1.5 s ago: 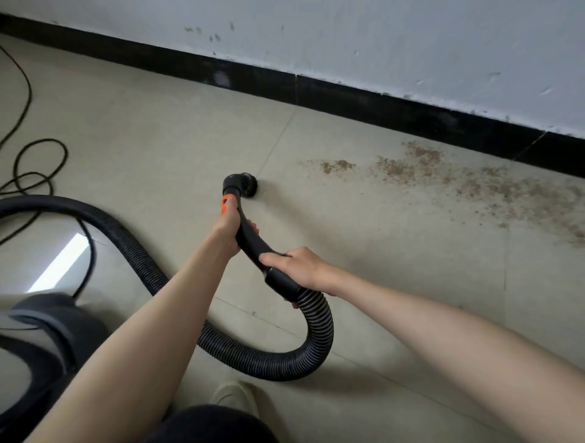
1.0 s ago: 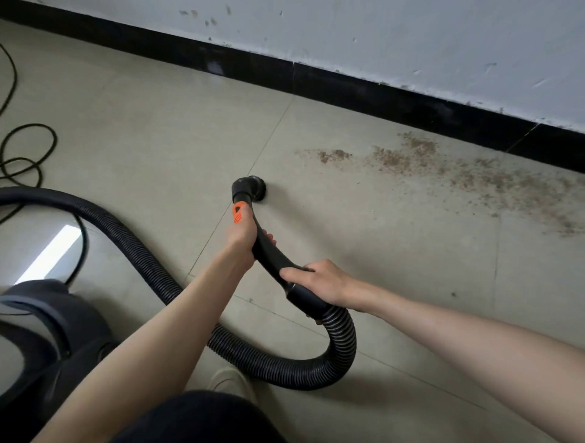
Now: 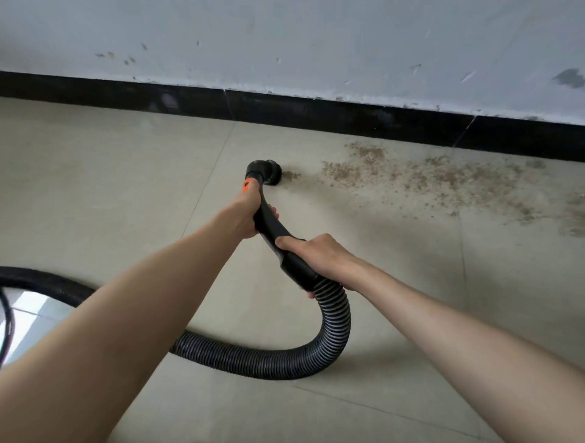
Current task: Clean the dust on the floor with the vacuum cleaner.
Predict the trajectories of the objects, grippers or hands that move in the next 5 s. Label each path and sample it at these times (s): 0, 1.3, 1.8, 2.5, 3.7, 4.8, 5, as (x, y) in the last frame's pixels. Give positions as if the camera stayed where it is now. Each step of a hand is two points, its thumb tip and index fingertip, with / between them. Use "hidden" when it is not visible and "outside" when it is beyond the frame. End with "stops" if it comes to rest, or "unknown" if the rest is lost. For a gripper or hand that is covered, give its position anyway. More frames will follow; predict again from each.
black vacuum hose handle with orange collar and brush nozzle: (273, 230) (349, 212) (244, 235) (285, 255) (318, 232) (259, 317) (262, 320)
left hand: (259, 180)/(267, 201) (344, 159)/(345, 180) (235, 182)/(238, 202) (271, 198)/(277, 217) (314, 178)/(312, 195) (246, 258)/(249, 267) (249, 261)/(253, 270)
right hand: (271, 244)/(294, 266) (352, 223)/(360, 249) (242, 250)/(255, 273) (283, 272)/(297, 298) (316, 245)/(324, 273) (263, 337)/(280, 367) (269, 342)/(283, 377)

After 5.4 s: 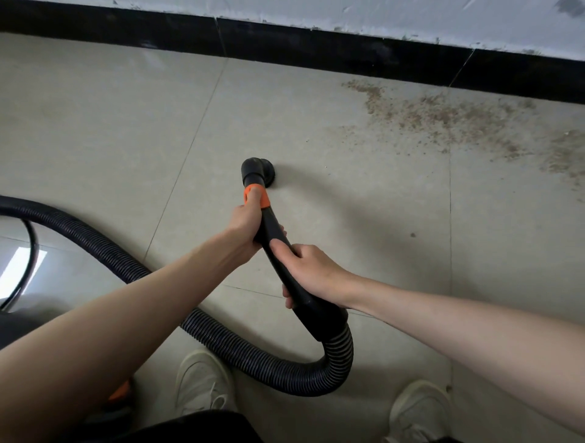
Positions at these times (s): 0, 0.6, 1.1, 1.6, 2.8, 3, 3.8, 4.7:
black vacuum hose handle with orange collar and brush nozzle: (279, 242) (308, 263) (316, 249) (360, 219) (360, 175) (358, 203) (351, 165) (327, 131)
left hand: (265, 194)/(268, 211) (298, 209)/(296, 224) (296, 200)/(299, 215) (353, 169)/(350, 188) (349, 140)/(345, 152) (346, 160)/(342, 175) (348, 113)/(344, 125) (324, 86)/(322, 105)
right hand: (267, 241)/(280, 269) (299, 267)/(316, 297) (306, 249)/(328, 282) (353, 222)/(362, 255) (359, 174)/(369, 206) (354, 201)/(372, 234) (366, 177)/(365, 204) (340, 137)/(336, 173)

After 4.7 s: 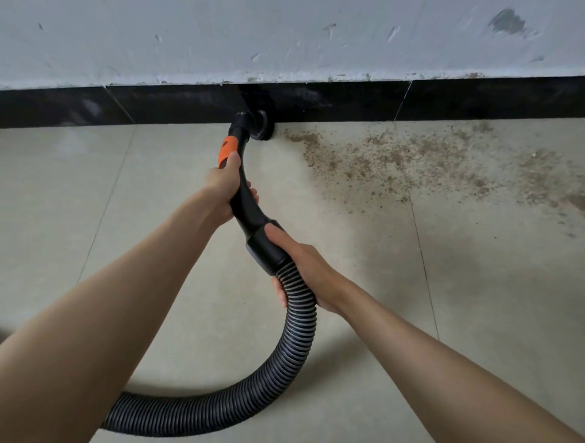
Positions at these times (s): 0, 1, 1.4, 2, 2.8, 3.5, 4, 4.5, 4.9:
black vacuum hose handle with orange collar and brush nozzle: (250, 215) (386, 220) (421, 218) (285, 230) (314, 231) (415, 228) (395, 219) (270, 237) (281, 254)
left hand: (239, 154)/(243, 175) (378, 159)/(369, 174) (423, 152)/(403, 168) (273, 164)/(271, 187) (314, 172)/(307, 193) (424, 168)/(409, 184) (402, 158)/(385, 176) (264, 170)/(261, 194) (279, 187)/(273, 208)
right hand: (259, 231)/(267, 274) (412, 255)/(399, 267) (434, 248)/(431, 264) (303, 262)/(320, 282) (329, 270)/(345, 295) (430, 264)/(429, 286) (406, 252)/(410, 270) (281, 270)/(299, 297) (295, 295)/(313, 324)

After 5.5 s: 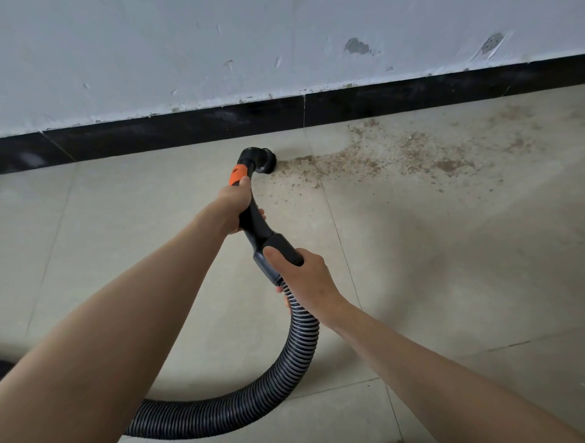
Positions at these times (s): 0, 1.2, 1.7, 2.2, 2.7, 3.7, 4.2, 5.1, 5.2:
black vacuum hose handle with orange collar and brush nozzle: (255, 227) (327, 205) (211, 227) (216, 255) (258, 252) (371, 239) (358, 225) (263, 284) (271, 285)
left hand: (249, 179)/(247, 197) (324, 157)/(319, 174) (204, 179)/(204, 195) (208, 203)/(211, 218) (247, 200)/(248, 215) (359, 186)/(352, 198) (349, 173)/(340, 186) (242, 229)/(241, 243) (249, 229)/(249, 243)
right hand: (264, 249)/(278, 268) (333, 225)/(340, 242) (217, 247)/(231, 268) (217, 283)/(235, 304) (264, 278)/(280, 301) (387, 266)/(388, 283) (368, 245)/(375, 264) (281, 315)/(298, 332) (287, 315)/(305, 336)

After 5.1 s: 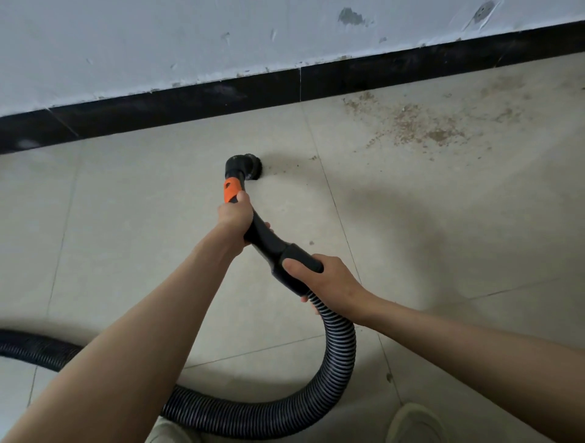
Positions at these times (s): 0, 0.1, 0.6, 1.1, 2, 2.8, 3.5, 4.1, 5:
black vacuum hose handle with orange collar and brush nozzle: (265, 239) (272, 240) (310, 237) (368, 224) (288, 228) (303, 244) (302, 292) (347, 287) (317, 204)
left hand: (244, 193)/(243, 207) (251, 192)/(250, 207) (292, 188)/(290, 201) (356, 171)/(347, 184) (277, 180)/(275, 198) (294, 192)/(291, 206) (297, 244)/(299, 259) (349, 232)/(344, 251) (313, 147)/(323, 166)
right hand: (281, 261)/(296, 277) (287, 261)/(303, 280) (328, 258)/(333, 278) (382, 248)/(382, 265) (293, 240)/(304, 257) (301, 254)/(322, 280) (293, 301)/(300, 324) (342, 297)/(343, 314) (337, 218)/(334, 253)

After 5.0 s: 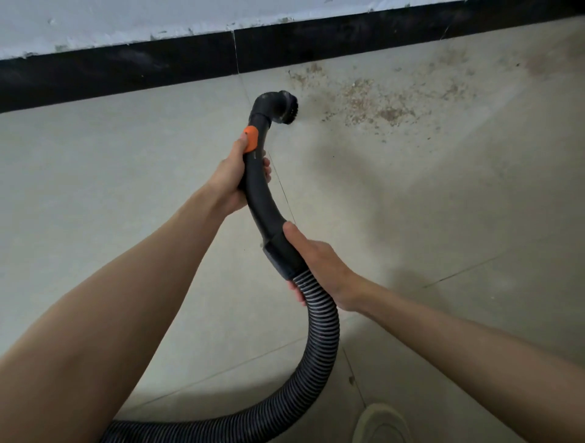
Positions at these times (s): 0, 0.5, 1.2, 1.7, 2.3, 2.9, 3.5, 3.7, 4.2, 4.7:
black vacuum hose handle with orange collar and brush nozzle: (262, 206) (240, 168) (244, 134) (321, 127) (328, 105) (336, 118) (372, 113) (379, 113) (404, 106) (419, 104)
left hand: (254, 134)/(267, 157) (226, 114)/(235, 137) (229, 89)/(242, 119) (301, 90)/(291, 121) (305, 75)/(296, 107) (313, 93)/(309, 114) (350, 87)/(347, 108) (358, 86)/(350, 107) (394, 76)/(379, 97) (414, 70)/(399, 91)
right hand: (284, 227)/(285, 264) (246, 172)/(254, 209) (264, 153)/(289, 188) (362, 146)/(376, 170) (370, 120)/(387, 139) (372, 132)/(382, 142) (404, 129)/(414, 143) (411, 127)/(418, 143) (430, 125)/(433, 142) (435, 124)/(434, 141)

